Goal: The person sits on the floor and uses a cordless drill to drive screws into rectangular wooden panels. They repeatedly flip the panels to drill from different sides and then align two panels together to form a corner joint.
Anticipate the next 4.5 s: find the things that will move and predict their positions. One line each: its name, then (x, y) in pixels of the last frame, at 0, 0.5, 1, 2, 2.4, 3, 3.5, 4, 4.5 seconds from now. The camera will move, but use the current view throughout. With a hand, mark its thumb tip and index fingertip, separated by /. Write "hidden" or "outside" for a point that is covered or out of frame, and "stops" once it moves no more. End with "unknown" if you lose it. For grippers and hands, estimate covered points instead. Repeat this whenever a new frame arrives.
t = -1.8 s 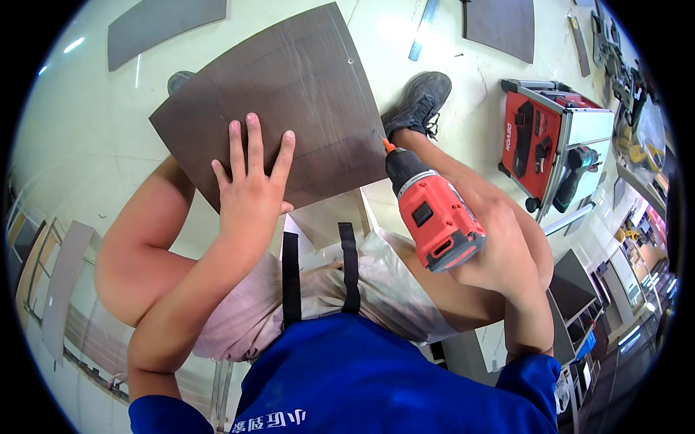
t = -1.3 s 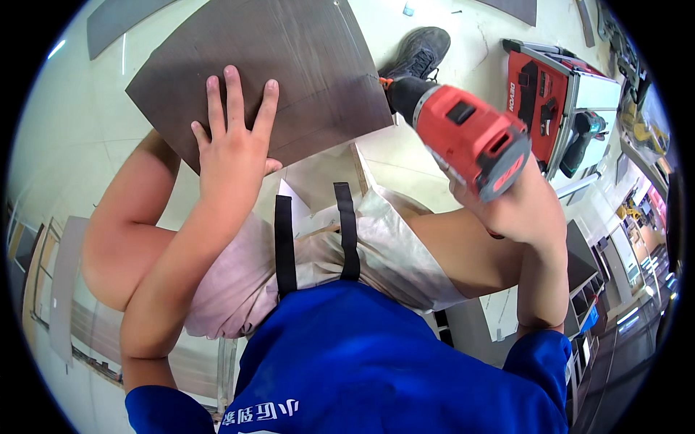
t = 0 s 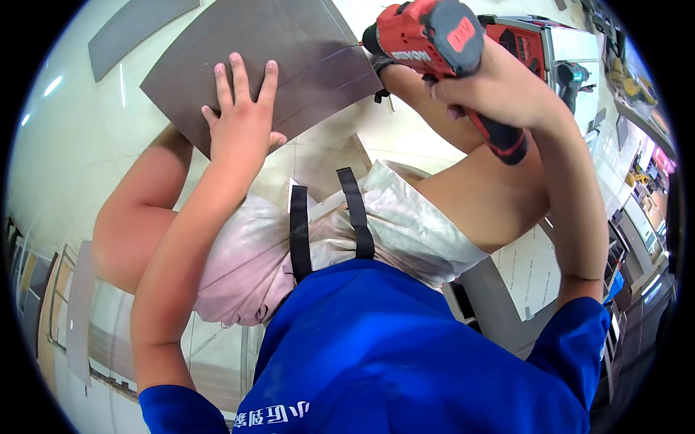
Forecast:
red and black cordless drill: (429, 41) (422, 27) (426, 21) (419, 22) (415, 22) (415, 26) (412, 26) (412, 26) (407, 31)
left hand: (275, 135)/(275, 64) (286, 122)/(286, 52) unknown
right hand: (436, 93)/(423, 72) (440, 77)/(422, 54) (432, 75)/(427, 55) (433, 79)/(423, 53) (431, 75)/(425, 60) (432, 74)/(423, 58) (428, 72)/(424, 59) (428, 73)/(410, 43) (422, 72)/(416, 61)

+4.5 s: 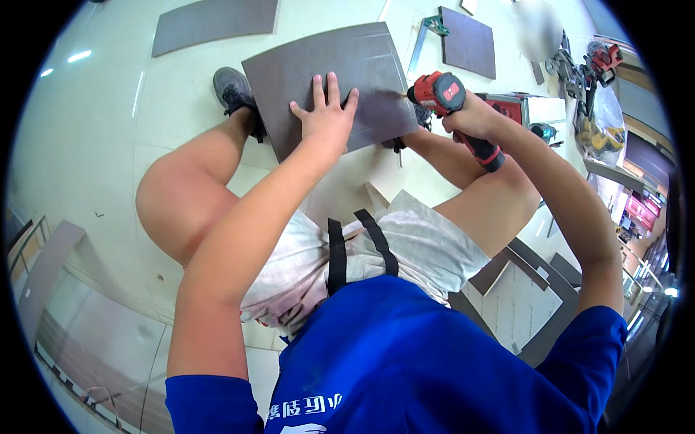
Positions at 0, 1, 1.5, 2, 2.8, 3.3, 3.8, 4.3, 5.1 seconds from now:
red and black cordless drill: (440, 95) (476, 91) (477, 49) (501, 58) (516, 59) (505, 53) (504, 29) (505, 43) (498, 49)
brown wooden panel with marked lines: (329, 89) (329, 89) (315, 99) (313, 90) (343, 4) (343, 5) (323, 38) (331, 107) (331, 102)
left hand: (337, 145)/(354, 91) (327, 129)/(310, 70) (243, 80)/(244, 95) (226, 66)/(226, 76) (218, 38)/(183, 37) (228, 24)/(193, 23) (214, 123)/(182, 104) (266, 184)/(276, 179) (266, 140)/(254, 125)
right hand: (446, 124)/(441, 117) (462, 97)/(460, 90) (462, 54)/(455, 45) (483, 55)/(484, 55) (496, 55)/(496, 52) (486, 50)/(487, 48) (485, 22)/(482, 19) (484, 41)/(481, 35) (479, 51)/(478, 45)

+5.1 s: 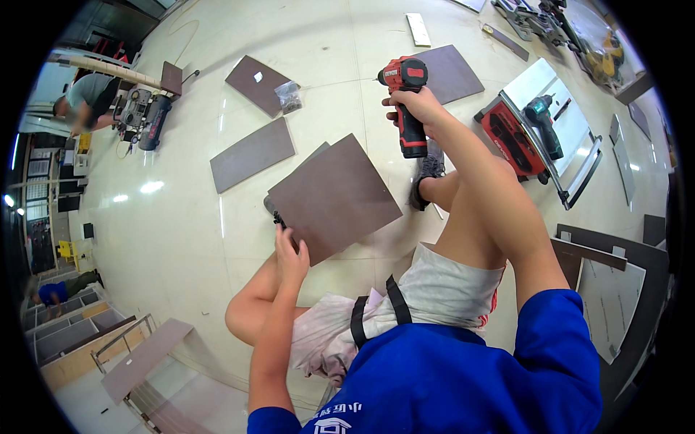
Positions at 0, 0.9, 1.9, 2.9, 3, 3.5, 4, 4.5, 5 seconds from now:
red and black cordless drill: (405, 85) (373, 86) (380, 147) (378, 131) (374, 128) (362, 108) (381, 91) (419, 76) (408, 83)
brown wooden panel with marked lines: (335, 199) (327, 198) (316, 213) (319, 200) (320, 199) (321, 200) (282, 188) (340, 196) (340, 203)
left hand: (304, 240)/(293, 232) (294, 228)/(292, 228) (281, 272)/(274, 261) (317, 248)/(280, 216) (318, 243)/(280, 214) (285, 207)/(281, 210) (245, 203)/(242, 204) (304, 243)/(290, 243) (307, 241)/(309, 238)
right hand: (391, 100)/(392, 95) (364, 106)/(361, 99) (373, 174)/(357, 149) (386, 149)/(382, 144) (383, 147)/(379, 142) (365, 128)/(364, 123) (377, 113)/(368, 100) (404, 92)/(402, 89) (399, 104)/(395, 97)

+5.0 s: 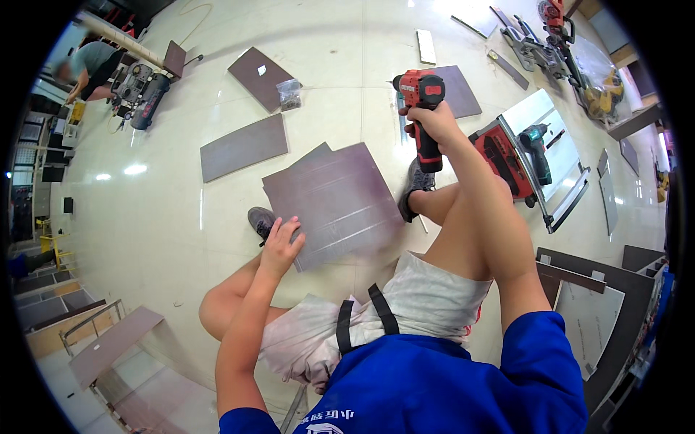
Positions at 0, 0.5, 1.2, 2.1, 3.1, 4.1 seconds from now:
red and black cordless drill: (421, 97) (415, 101) (277, 271) (211, 301) (220, 226) (223, 209)
brown wooden panel with marked lines: (335, 205) (324, 199) (312, 203) stops
left hand: (298, 239)/(300, 236) (288, 245)/(292, 235) (317, 283)/(297, 257) (229, 299)/(222, 288) (234, 229)/(234, 232) (233, 224)/(227, 215)
right hand: (409, 116)/(406, 109) (405, 118)/(401, 111) (314, 280)/(278, 251) (367, 182)/(350, 165) (337, 234)/(302, 195) unknown

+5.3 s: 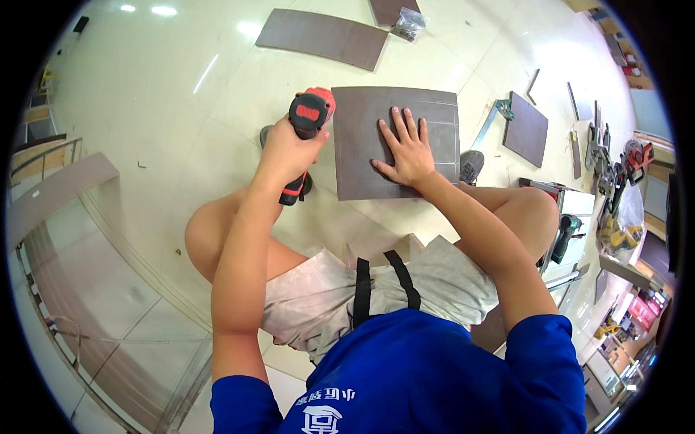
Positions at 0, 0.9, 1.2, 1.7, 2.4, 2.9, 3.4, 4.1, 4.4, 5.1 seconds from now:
red and black cordless drill: (309, 116) (283, 139) (286, 142) (292, 146) (298, 143) (283, 123) (199, 124) (288, 174) (296, 186) (300, 188)
left hand: (326, 135)/(316, 131) (303, 158)/(295, 156) (301, 159)/(294, 159) (311, 165)/(304, 164) (313, 163)/(305, 162) (300, 140)/(295, 135) (214, 123)/(215, 123) (302, 196)/(299, 190) (313, 207)/(307, 196) (316, 209)/(313, 199)

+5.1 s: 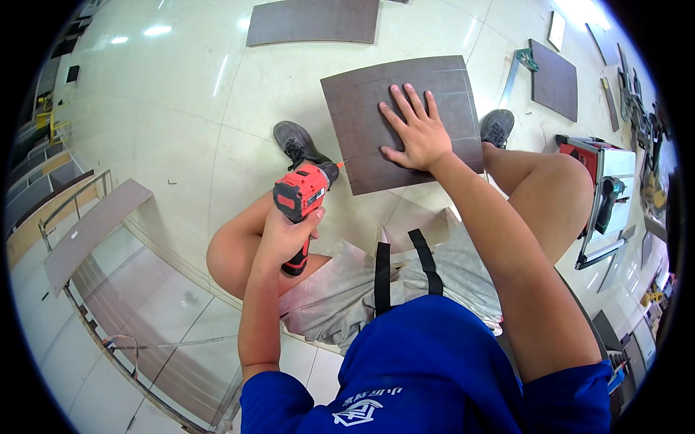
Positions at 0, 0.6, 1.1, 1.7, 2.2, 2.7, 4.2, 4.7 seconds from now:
red and black cordless drill: (302, 192) (317, 191) (316, 180) stops
left hand: (322, 211)/(318, 200) (324, 207)/(322, 195) (312, 200)/(313, 183) (316, 200)/(312, 189) (314, 203)/(310, 191) (315, 202)/(310, 190) (318, 198)/(312, 189) (322, 208)/(314, 205)

